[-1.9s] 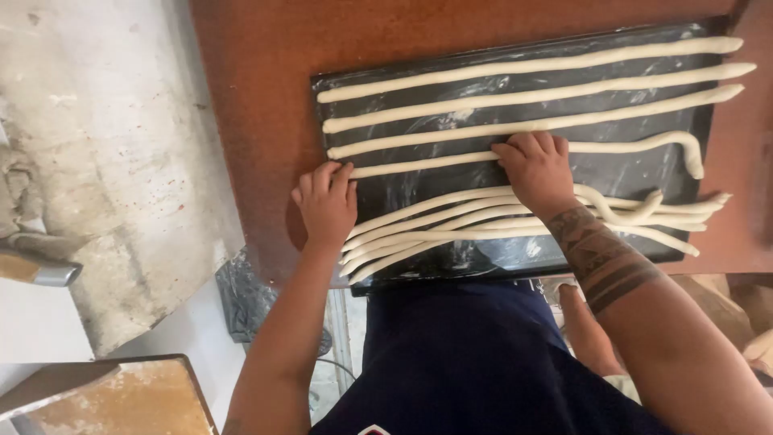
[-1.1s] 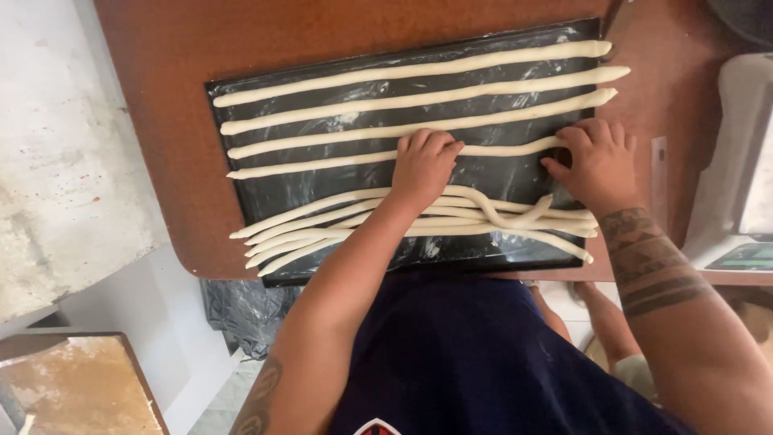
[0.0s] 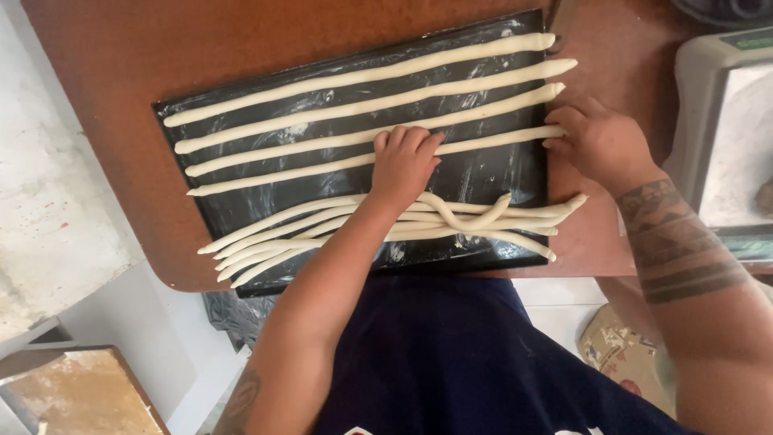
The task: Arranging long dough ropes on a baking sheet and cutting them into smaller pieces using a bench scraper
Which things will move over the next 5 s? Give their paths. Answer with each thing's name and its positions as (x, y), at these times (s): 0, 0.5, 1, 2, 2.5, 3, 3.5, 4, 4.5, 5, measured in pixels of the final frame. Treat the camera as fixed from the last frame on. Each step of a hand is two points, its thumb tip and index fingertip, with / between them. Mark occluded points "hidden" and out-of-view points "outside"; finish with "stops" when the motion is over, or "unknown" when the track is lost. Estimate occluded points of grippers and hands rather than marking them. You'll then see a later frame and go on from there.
left hand: (434, 159)/(440, 138) (450, 151)/(457, 140) (457, 133)/(461, 114) (492, 107)/(498, 103) (488, 137)/(491, 106) (379, 161)/(378, 144) (365, 165)/(365, 152) (327, 172)/(319, 159) (277, 182)/(273, 176) (253, 182)/(253, 172)
right hand: (549, 140)/(554, 119) (552, 139)/(561, 122) (549, 107)/(551, 81) (530, 114)/(530, 98) (541, 107)/(526, 91) (427, 158)/(419, 142) (422, 157)/(417, 144) (371, 168)/(361, 156) (324, 176)/(316, 162) (302, 179)/(293, 166)

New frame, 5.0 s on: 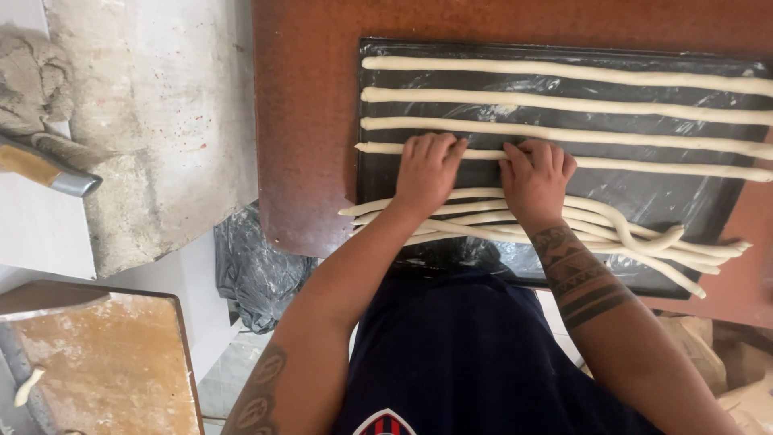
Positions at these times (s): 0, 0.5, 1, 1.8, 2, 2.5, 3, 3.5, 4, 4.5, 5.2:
long dough rope: (495, 192) (495, 192) (495, 192) (540, 193) (549, 196) (568, 207) (546, 189) (530, 183) (532, 185) (541, 186) (551, 186)
left hand: (462, 152)/(467, 141) (439, 184)/(439, 145) (447, 169)/(450, 130) (397, 219)/(385, 211) (408, 218)/(399, 227) (420, 213)/(412, 198) (417, 204)/(415, 186) (378, 182)/(380, 167) (377, 184)/(378, 168) (370, 177)/(371, 168) (371, 178)/(371, 167)
right hand: (505, 160)/(508, 145) (479, 182)/(494, 152) (422, 175)/(443, 123) (593, 215)/(613, 212) (609, 224)/(618, 225) (683, 229)/(676, 223) (495, 195)/(496, 176) (491, 185)/(488, 172) (474, 184)/(467, 168) (477, 179)/(476, 172) (532, 187)/(528, 173)

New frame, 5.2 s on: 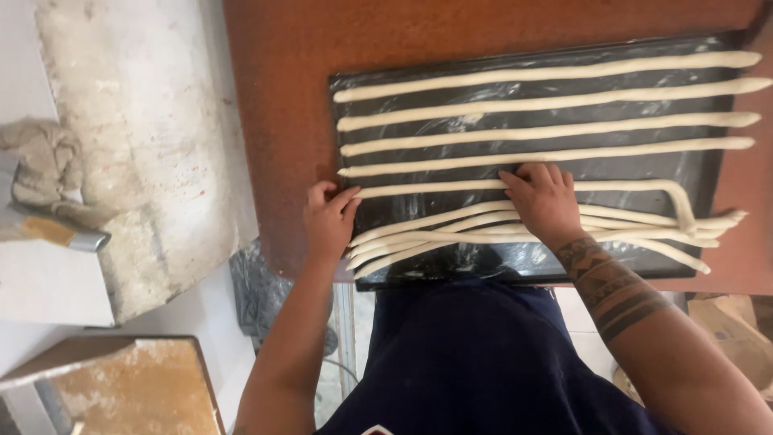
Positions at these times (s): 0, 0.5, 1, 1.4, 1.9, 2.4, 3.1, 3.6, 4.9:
long dough rope: (531, 184) (531, 183) (523, 181) (532, 181) (542, 184) (539, 184) (537, 185) (540, 182) (550, 181)
left hand: (358, 199)/(356, 188) (429, 211)/(430, 198) (582, 194)/(590, 178) (588, 186)/(594, 175) (610, 186)/(617, 174) (628, 184)/(637, 172) (667, 179)/(676, 169) (534, 196)/(544, 178) (491, 227)/(480, 189)
right hand: (510, 187)/(504, 175) (639, 191)/(660, 174) (690, 210)/(703, 207) (715, 193)/(730, 177) (730, 180)/(740, 166) (722, 180)/(734, 166) (721, 180)/(731, 165) (647, 192)/(649, 174) (610, 214)/(622, 181)

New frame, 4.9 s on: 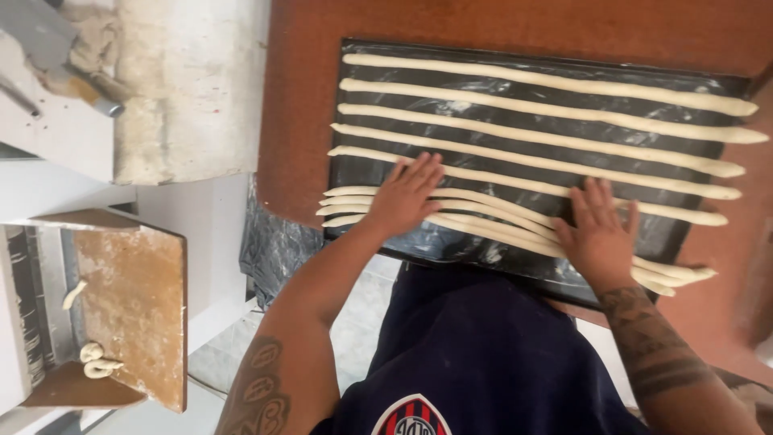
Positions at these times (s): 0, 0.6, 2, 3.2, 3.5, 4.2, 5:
left hand: (442, 203)/(444, 166) (376, 192)/(375, 184) (352, 187)/(338, 179) (338, 175)/(338, 165) (336, 169)/(335, 163) (396, 221)/(401, 189) (510, 218)/(522, 208)
right hand: (556, 220)/(575, 191) (553, 239)/(580, 232) (548, 243)/(560, 221) (434, 194)/(435, 181) (433, 197)/(433, 182) (468, 206)/(468, 188) (655, 245)/(651, 237)

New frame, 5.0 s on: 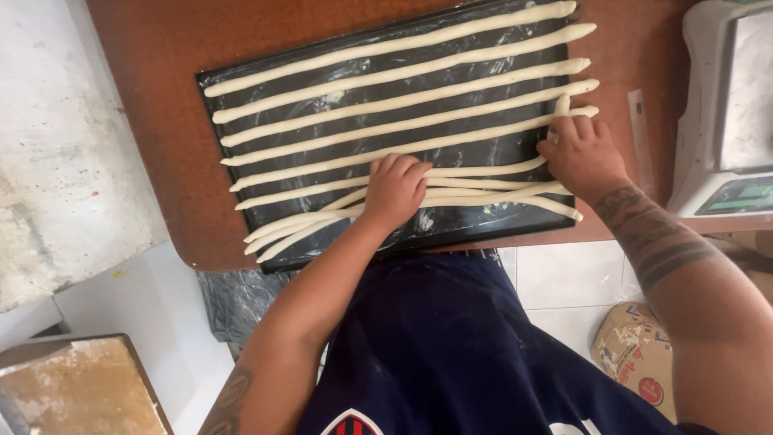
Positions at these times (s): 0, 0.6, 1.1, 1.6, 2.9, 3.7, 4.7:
long dough rope: (417, 174) (417, 174) (419, 174) (417, 174) (420, 171) (434, 168) (434, 168)
long dough rope: (432, 202) (432, 202) (432, 202) (432, 202) (432, 202) (421, 210) (406, 243)
pair of long dough ropes: (435, 187) (435, 187) (435, 187) (435, 187) (435, 187) (414, 190) (422, 233)
left hand: (425, 181)/(430, 167) (469, 170)/(470, 160) (473, 165)/(476, 154) (504, 165)/(511, 146) (525, 208)/(540, 162) (320, 234)/(309, 212) (307, 256)/(311, 237)
right hand: (554, 154)/(547, 147) (577, 161)/(573, 139) (590, 156)/(592, 135) (580, 150)/(595, 130) (530, 186)/(554, 146) (512, 218)/(520, 205) (525, 219)/(512, 204)

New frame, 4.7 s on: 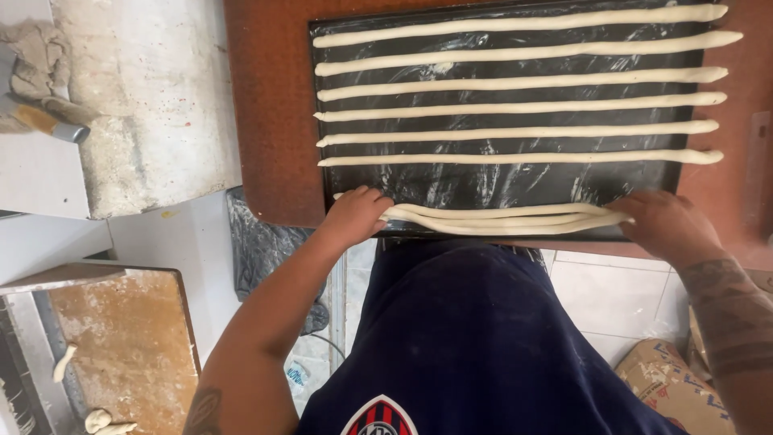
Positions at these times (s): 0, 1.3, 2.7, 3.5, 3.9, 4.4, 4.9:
long dough rope: (507, 222) (505, 193) (460, 177) (474, 175) (499, 179) (519, 183) (548, 177)
left hand: (382, 224)/(389, 205) (383, 209)/(384, 203) (334, 190)/(333, 179) (334, 190)/(330, 170) (437, 187)/(448, 175) (534, 192)/(549, 183) (550, 191)/(558, 178)
right hand: (623, 222)/(607, 206) (555, 192)/(562, 172) (407, 180)/(406, 176) (486, 192)/(487, 169) (600, 198)/(612, 183) (653, 201)/(659, 187) (681, 207)/(679, 183)

